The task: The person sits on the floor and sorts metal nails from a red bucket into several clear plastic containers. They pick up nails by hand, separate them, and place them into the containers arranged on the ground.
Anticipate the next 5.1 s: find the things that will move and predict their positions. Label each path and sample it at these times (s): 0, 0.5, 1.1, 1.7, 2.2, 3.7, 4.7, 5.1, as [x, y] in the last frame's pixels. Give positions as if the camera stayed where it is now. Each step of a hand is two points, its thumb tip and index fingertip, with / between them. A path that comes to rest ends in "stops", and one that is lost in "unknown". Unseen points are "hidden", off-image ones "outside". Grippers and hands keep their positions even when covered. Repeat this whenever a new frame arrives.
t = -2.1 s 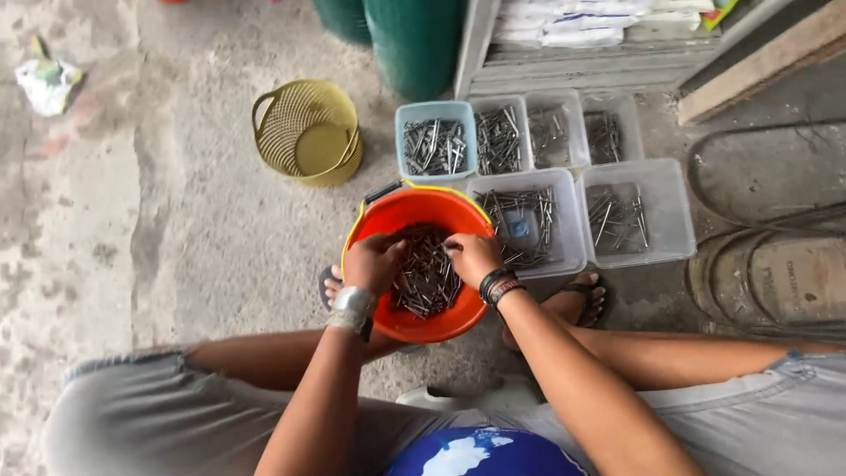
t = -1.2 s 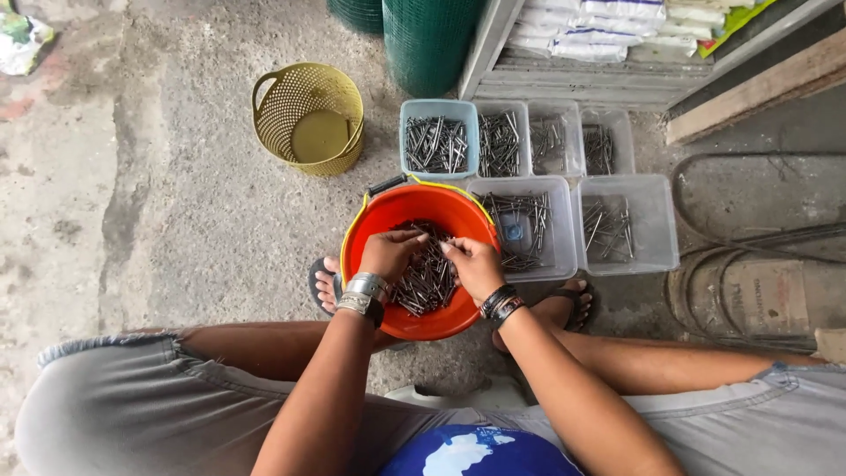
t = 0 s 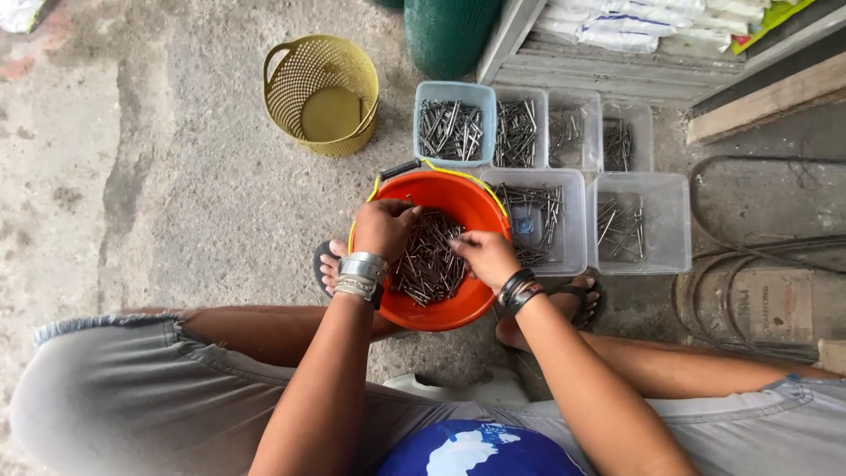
metal nail: [408, 202] [424, 207] [431, 209] [437, 199] hidden hidden hidden hidden
metal nail: [452, 239] [438, 220] [442, 227] hidden hidden hidden hidden hidden
left hand: [420, 211]/[416, 206] [437, 218]/[433, 212] [442, 218]/[440, 215] [450, 207]/[443, 206] [510, 142]/[496, 160] [449, 210]/[441, 206] [454, 227]/[445, 222] [454, 219]/[445, 217]
right hand: [456, 245]/[455, 242] [447, 239]/[446, 238] [448, 243]/[447, 242] [501, 182]/[499, 192] [539, 203]/[536, 207] [461, 231]/[462, 231] [451, 243]/[447, 239] [495, 141]/[495, 144]

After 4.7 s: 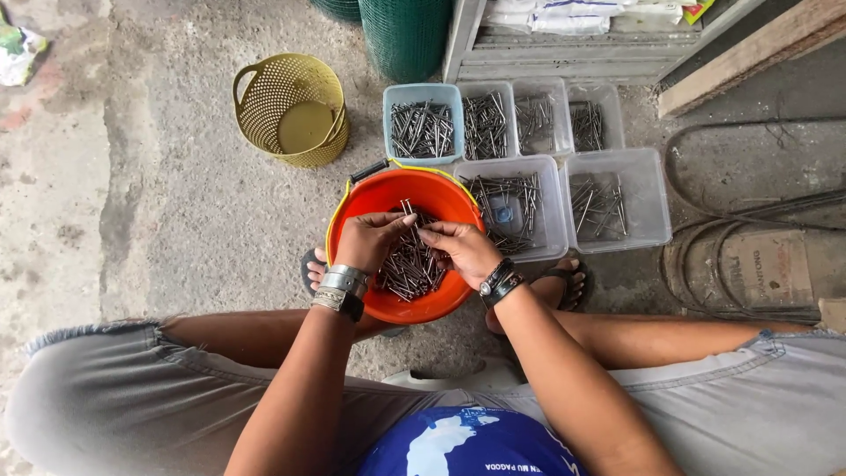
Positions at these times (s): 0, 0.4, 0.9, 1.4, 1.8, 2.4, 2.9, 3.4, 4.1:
left hand: [419, 217]/[412, 215] [418, 210]/[411, 209] [464, 139]/[454, 146] [403, 230]/[393, 224] [409, 238]/[398, 229] [415, 234]/[404, 228] [401, 239]/[399, 231] [405, 234]/[404, 229] [425, 247]/[417, 252]
right hand: [421, 234]/[418, 232] [449, 131]/[451, 134] [523, 188]/[520, 189] [427, 248]/[425, 240] [432, 210]/[432, 209] [513, 116]/[519, 102] [421, 216]/[428, 221] [432, 245]/[429, 243] [444, 229]/[441, 224]

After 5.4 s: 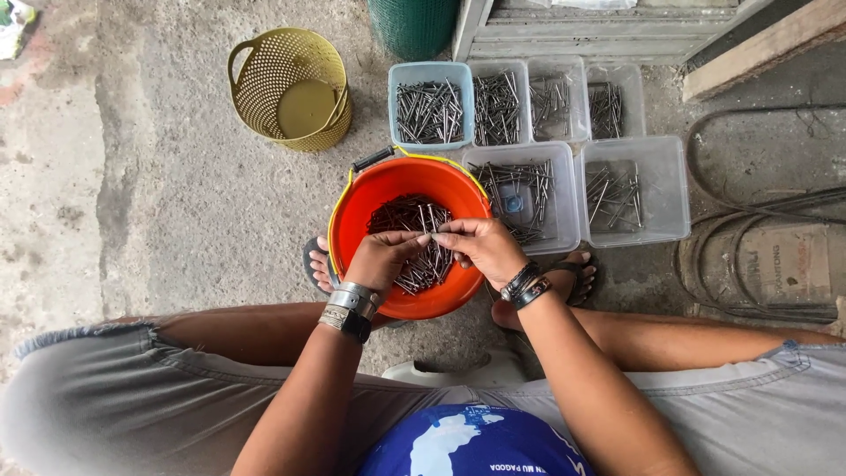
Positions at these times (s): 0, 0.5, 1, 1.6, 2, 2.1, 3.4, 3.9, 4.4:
left hand: [428, 239]/[424, 235] [437, 231]/[433, 231] [476, 159]/[469, 159] [403, 233]/[398, 223] [410, 242]/[400, 245] [423, 245]/[419, 256] [427, 220]/[425, 214] stops
right hand: [438, 237]/[436, 230] [496, 147]/[494, 146] [525, 176]/[520, 177] [410, 244]/[415, 235] [437, 214]/[431, 204] [444, 198]/[445, 189] [434, 229]/[433, 219] stops

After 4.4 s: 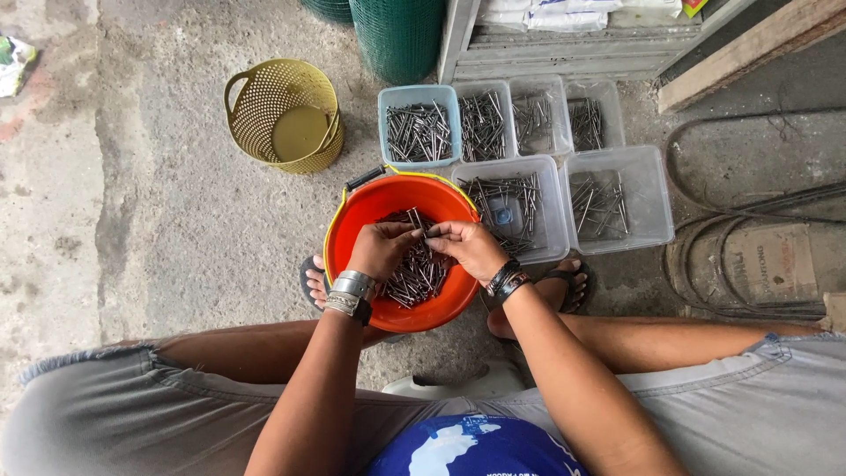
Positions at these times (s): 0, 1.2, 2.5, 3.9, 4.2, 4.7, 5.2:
small bunch of metal nails: [418, 221] [421, 219] [444, 216] hidden hidden hidden hidden
metal nail: hidden hidden hidden hidden hidden [420, 230] [379, 211]
left hand: [420, 233]/[419, 228] [425, 230]/[426, 221] [458, 224]/[450, 221] [397, 249]/[392, 238] [391, 247]/[389, 237] [419, 248]/[417, 238] [388, 229]/[386, 221]
right hand: [430, 242]/[428, 232] [427, 240]/[425, 225] [533, 168]/[533, 162] [426, 270]/[425, 263] [404, 239]/[405, 234] [424, 229]/[422, 218] [390, 243]/[397, 233]

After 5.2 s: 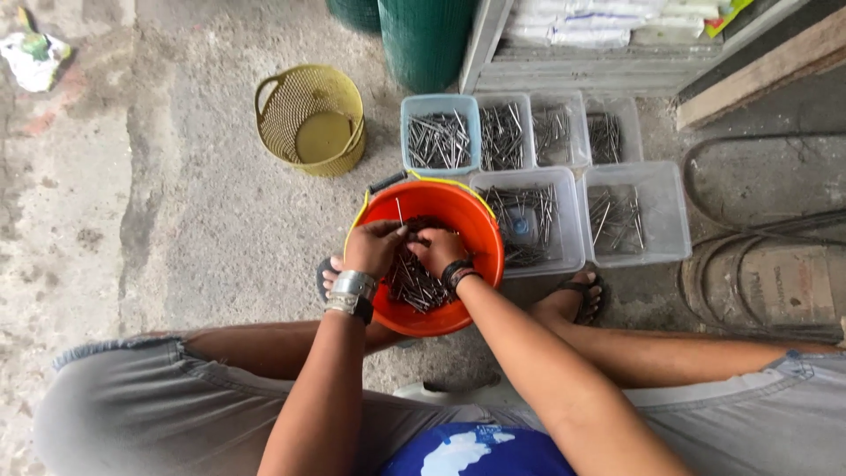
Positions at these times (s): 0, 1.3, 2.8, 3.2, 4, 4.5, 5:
metal nail: [399, 213] [447, 227] hidden hidden hidden hidden hidden
left hand: [408, 231]/[406, 223] [452, 241]/[450, 234] [410, 247]/[403, 240] [408, 243]/[409, 230] [412, 269]/[421, 258] [408, 261]/[408, 254] [406, 239]/[401, 231]
right hand: [407, 245]/[414, 236] [458, 231]/[455, 219] [447, 241]/[445, 234] [412, 283]/[415, 289] [433, 253]/[431, 255] [436, 292]/[439, 294] [422, 263]/[420, 264]

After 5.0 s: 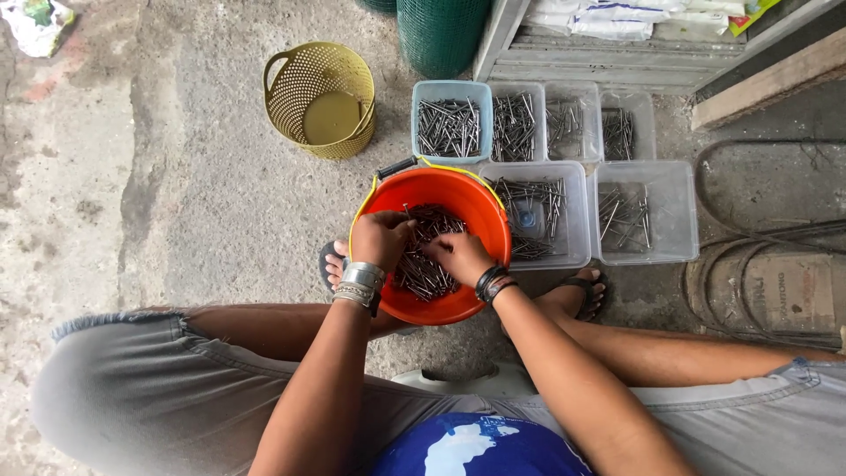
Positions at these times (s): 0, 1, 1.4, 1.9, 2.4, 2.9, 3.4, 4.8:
small bunch of metal nails: [407, 213] [442, 220] [437, 218] [426, 205] [445, 216] [446, 215] [448, 214] [446, 206]
metal nail: hidden hidden hidden hidden hidden hidden [462, 215] [515, 165]
left hand: [414, 225]/[408, 217] [441, 227]/[438, 225] [442, 224]/[438, 222] [433, 213]/[432, 211] [446, 227]/[445, 222] [453, 225]/[446, 221] [453, 225]/[448, 222] [454, 215]/[447, 212]
right hand: [429, 250]/[426, 252] [449, 240]/[449, 237] [447, 243]/[444, 238] [452, 240]/[444, 220] [456, 220]/[454, 216] [446, 216]/[447, 208] [455, 208]/[455, 204] [522, 158]/[523, 150]

